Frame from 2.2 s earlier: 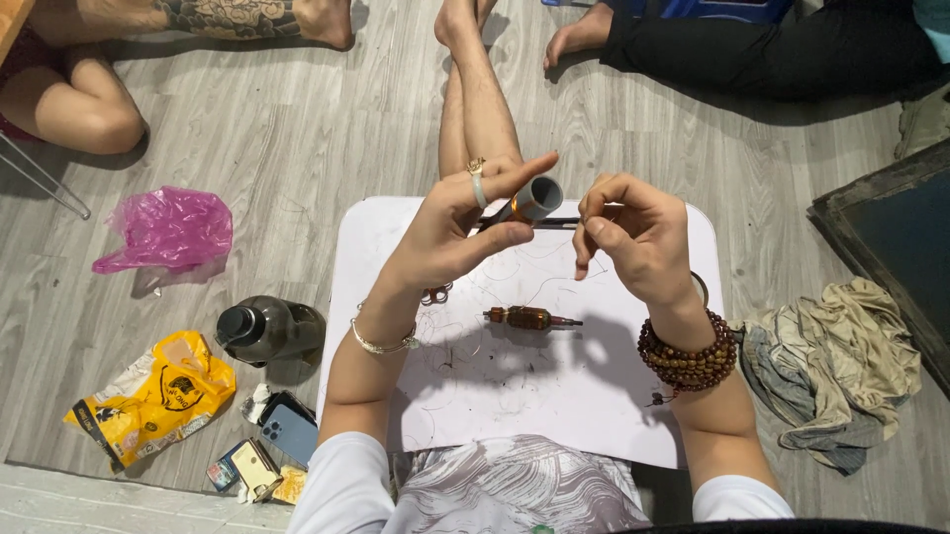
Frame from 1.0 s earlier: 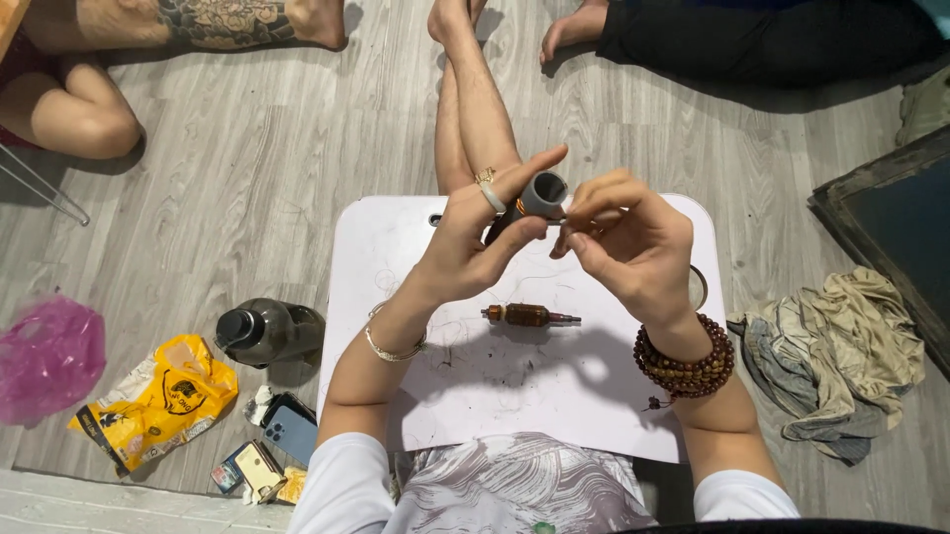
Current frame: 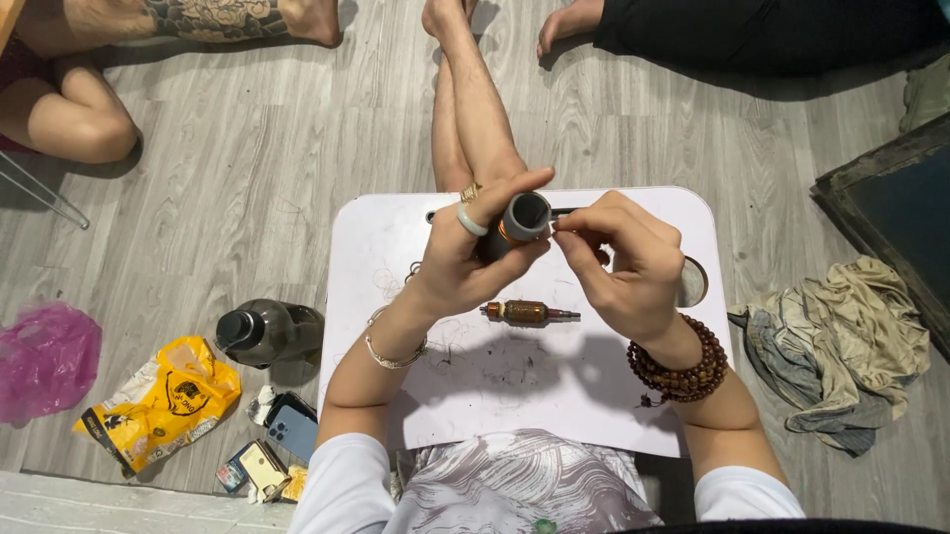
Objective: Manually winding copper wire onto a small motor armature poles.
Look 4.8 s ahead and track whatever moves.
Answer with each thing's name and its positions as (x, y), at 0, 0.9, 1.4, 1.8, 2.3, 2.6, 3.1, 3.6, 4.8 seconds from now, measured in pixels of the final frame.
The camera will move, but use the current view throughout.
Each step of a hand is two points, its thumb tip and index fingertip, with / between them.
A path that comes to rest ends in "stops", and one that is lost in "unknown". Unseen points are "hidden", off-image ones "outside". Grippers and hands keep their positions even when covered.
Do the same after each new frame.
gray plastic tube wound with copper wire: (520, 223) (529, 225) (534, 227) (523, 216) (498, 213) (520, 209) (544, 224) (533, 223) (539, 208)
left hand: (545, 244)/(544, 174) (540, 232)/(547, 183) (547, 240)/(549, 183) (541, 237)/(534, 162) (522, 235)/(520, 154) (536, 230)/(540, 161) (549, 241)/(567, 187) (548, 246)/(562, 166) (532, 221)/(550, 170)
right hand: (556, 223)/(554, 221) (564, 263)/(547, 216) (565, 241)/(565, 235) (567, 229)/(565, 230) (574, 206)/(574, 209) (552, 244)/(539, 187) (554, 238)/(542, 225) (545, 238)/(537, 224) (542, 237)/(524, 217)

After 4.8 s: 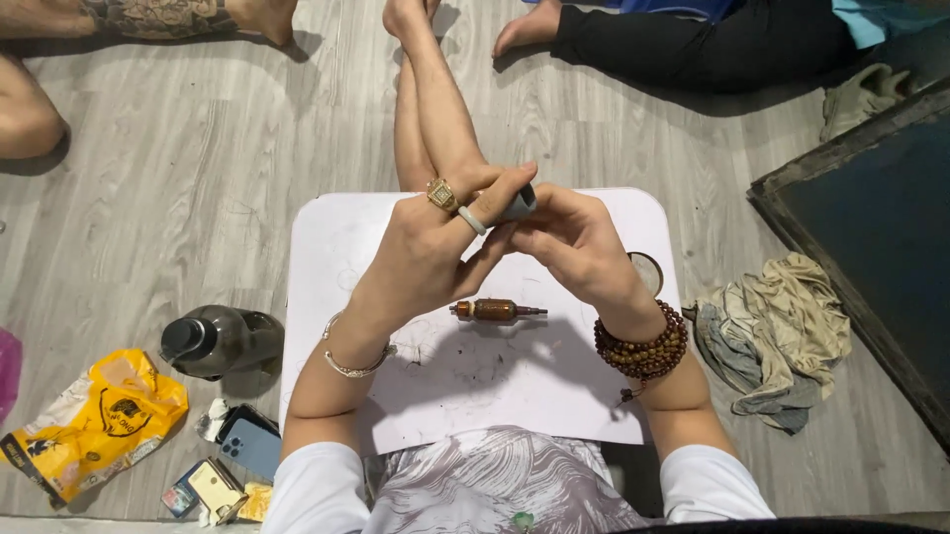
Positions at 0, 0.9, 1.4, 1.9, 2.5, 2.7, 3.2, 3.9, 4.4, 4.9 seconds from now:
gray plastic tube wound with copper wire: (515, 206) (519, 210) (513, 214) (488, 210) (412, 189) (325, 160) (379, 161) (423, 203) (494, 222) (510, 229)
left hand: (508, 219)/(527, 168) (516, 225)/(533, 172) (507, 230)/(523, 177) (487, 229)/(497, 174) (429, 210)/(418, 142) (358, 173)/(319, 102) (397, 196)/(444, 182) (457, 219)/(489, 230) (494, 248)/(542, 249) (506, 259)/(536, 280)
right hand: (515, 235)/(497, 215) (525, 216)/(527, 219) (522, 199)/(523, 209) (525, 192)/(522, 195) (517, 197)/(519, 200) (535, 218)/(535, 214) (541, 245)/(526, 249) (563, 254)/(552, 255) (546, 267)/(533, 278) (545, 267)/(534, 281)

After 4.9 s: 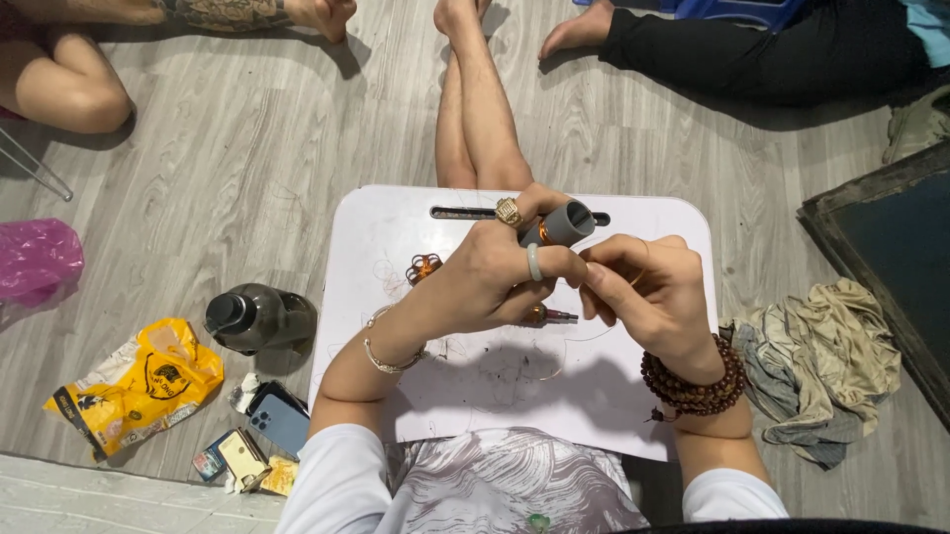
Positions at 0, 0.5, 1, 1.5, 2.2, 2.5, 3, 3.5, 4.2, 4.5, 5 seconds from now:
gray plastic tube wound with copper wire: (557, 228) (534, 202) (393, 158) (444, 154) (528, 191) (529, 196) (490, 191) (440, 208) (530, 167) (574, 175) (721, 61)
left hand: (550, 258)/(579, 281) (532, 242)/(544, 275) (406, 187)/(452, 212) (466, 187)/(491, 199) (539, 217)/(579, 206) (533, 217)/(581, 207) (502, 217)/(540, 205) (454, 222)/(455, 193) (531, 187)/(572, 156) (565, 201)/(626, 164) (692, 149)/(761, 125)
right hand: (588, 268)/(576, 282) (579, 258)/(565, 268) (583, 197)/(577, 208) (567, 212)/(545, 172) (556, 233)/(535, 224) (566, 221)/(547, 213) (558, 227)/(551, 227) (547, 237)/(547, 240) (566, 236)/(563, 238) (558, 234)/(557, 230) (534, 224)/(532, 210)

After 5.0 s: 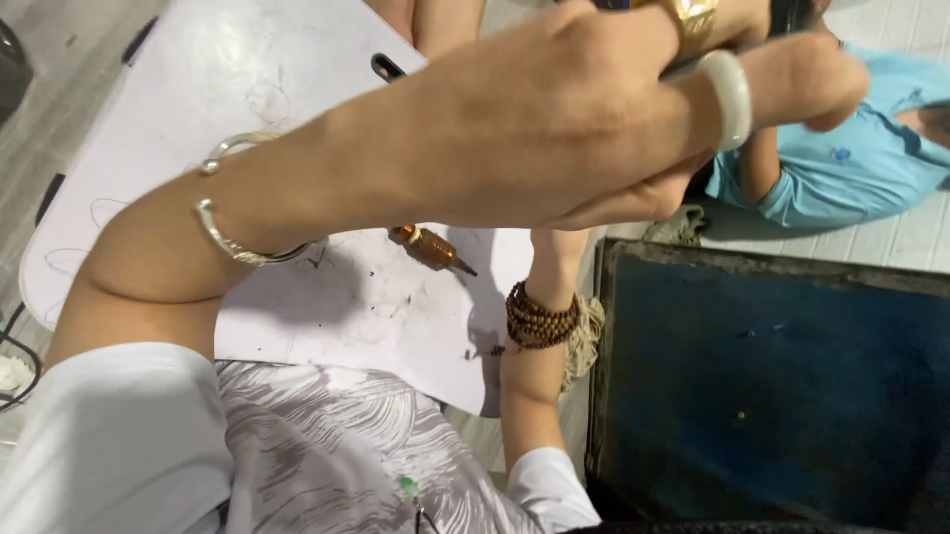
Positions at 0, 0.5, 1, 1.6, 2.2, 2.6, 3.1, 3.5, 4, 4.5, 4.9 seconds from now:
gray plastic tube wound with copper wire: (779, 22) (608, 156) (521, 224) (496, 255) (529, 258) (509, 217) (523, 230) (507, 243) (515, 299) (532, 202) (501, 222)
left hand: (740, 132)/(839, 110) (519, 148)/(590, 109) (532, 266)/(551, 231) (522, 278)/(525, 216) (527, 280)/(517, 248) (530, 240)/(513, 186) (531, 241)/(521, 211) (529, 269)/(517, 216) (524, 322)/(521, 284) (541, 218)/(532, 165) (523, 245)/(513, 191)
right hand: (553, 203)/(550, 187) (520, 225)/(519, 193) (549, 262)/(531, 255) (573, 230)/(559, 234) (569, 194)/(572, 195) (559, 248)/(547, 251) (557, 227)/(546, 243) (557, 241)/(552, 261) (536, 243)/(533, 253) (565, 226)/(563, 244) (554, 236)/(545, 244)

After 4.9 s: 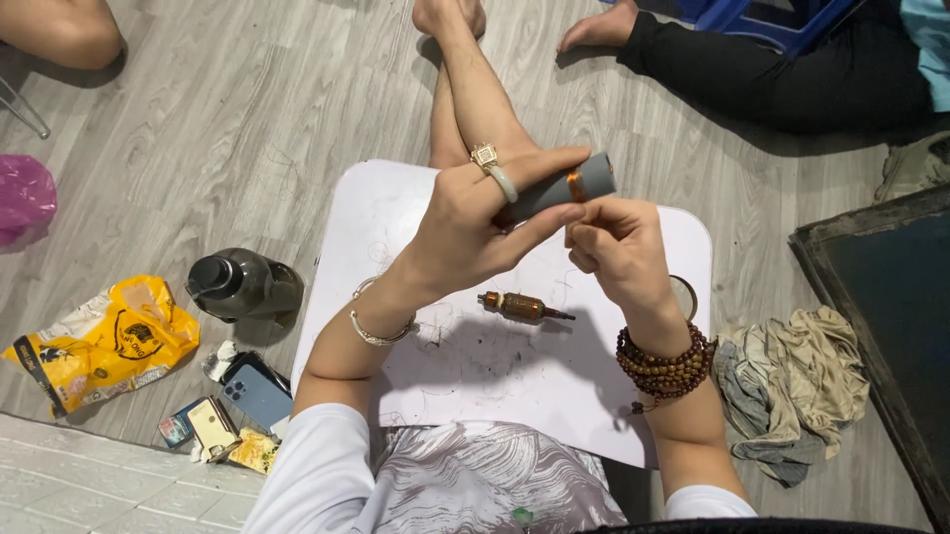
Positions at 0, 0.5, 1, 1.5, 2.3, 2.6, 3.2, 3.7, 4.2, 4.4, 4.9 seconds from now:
gray plastic tube wound with copper wire: (561, 187) (525, 269) (558, 230) (537, 183) (542, 197) (550, 178) (550, 230) (537, 254) (516, 206) (536, 168) (548, 220)
left hand: (573, 214)/(582, 158) (532, 292)/(519, 250) (565, 256)/(571, 210) (545, 203)/(508, 185) (536, 219)/(508, 209) (564, 200)/(555, 157) (565, 253)/(572, 207) (550, 282)/(565, 238) (517, 223)/(493, 207) (550, 184)/(532, 158) (562, 235)/(567, 194)
right hand: (575, 229)/(566, 235) (566, 215)/(558, 223) (561, 217)/(561, 232) (556, 220)/(547, 232) (560, 222)/(552, 233) (561, 217)/(548, 226) (553, 212)/(561, 231) (560, 213)/(555, 217) (557, 219)/(550, 224) (562, 218)/(551, 230) (554, 232)/(557, 248)

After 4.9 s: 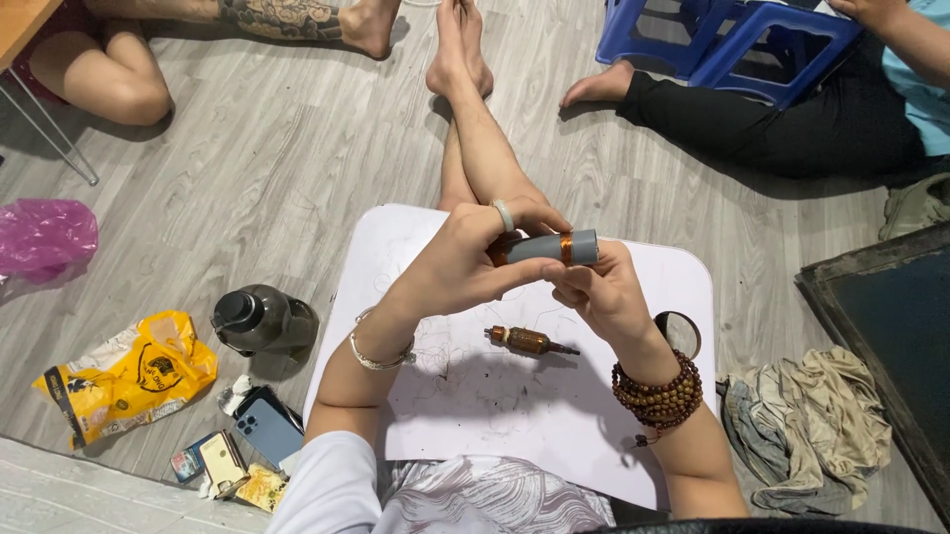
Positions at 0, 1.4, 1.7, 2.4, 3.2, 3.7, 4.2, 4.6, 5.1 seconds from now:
gray plastic tube wound with copper wire: (546, 249) (532, 286) (505, 265) (427, 233) (338, 155) (399, 219) (504, 236) (525, 247) (536, 299)
left hand: (559, 263)/(563, 226) (540, 305)/(553, 266) (515, 287)/(524, 240) (418, 247)/(434, 196) (288, 189)/(322, 106) (397, 256)/(400, 187) (530, 262)/(522, 213) (549, 274)/(547, 228) (545, 323)/(550, 280)
right hand: (554, 264)/(558, 279) (553, 263)/(541, 266) (578, 245)/(561, 228) (598, 212)/(596, 216) (631, 202)/(627, 203) (614, 212)/(612, 215) (637, 255)/(629, 188) (729, 240)/(701, 230) (570, 272)/(562, 285)

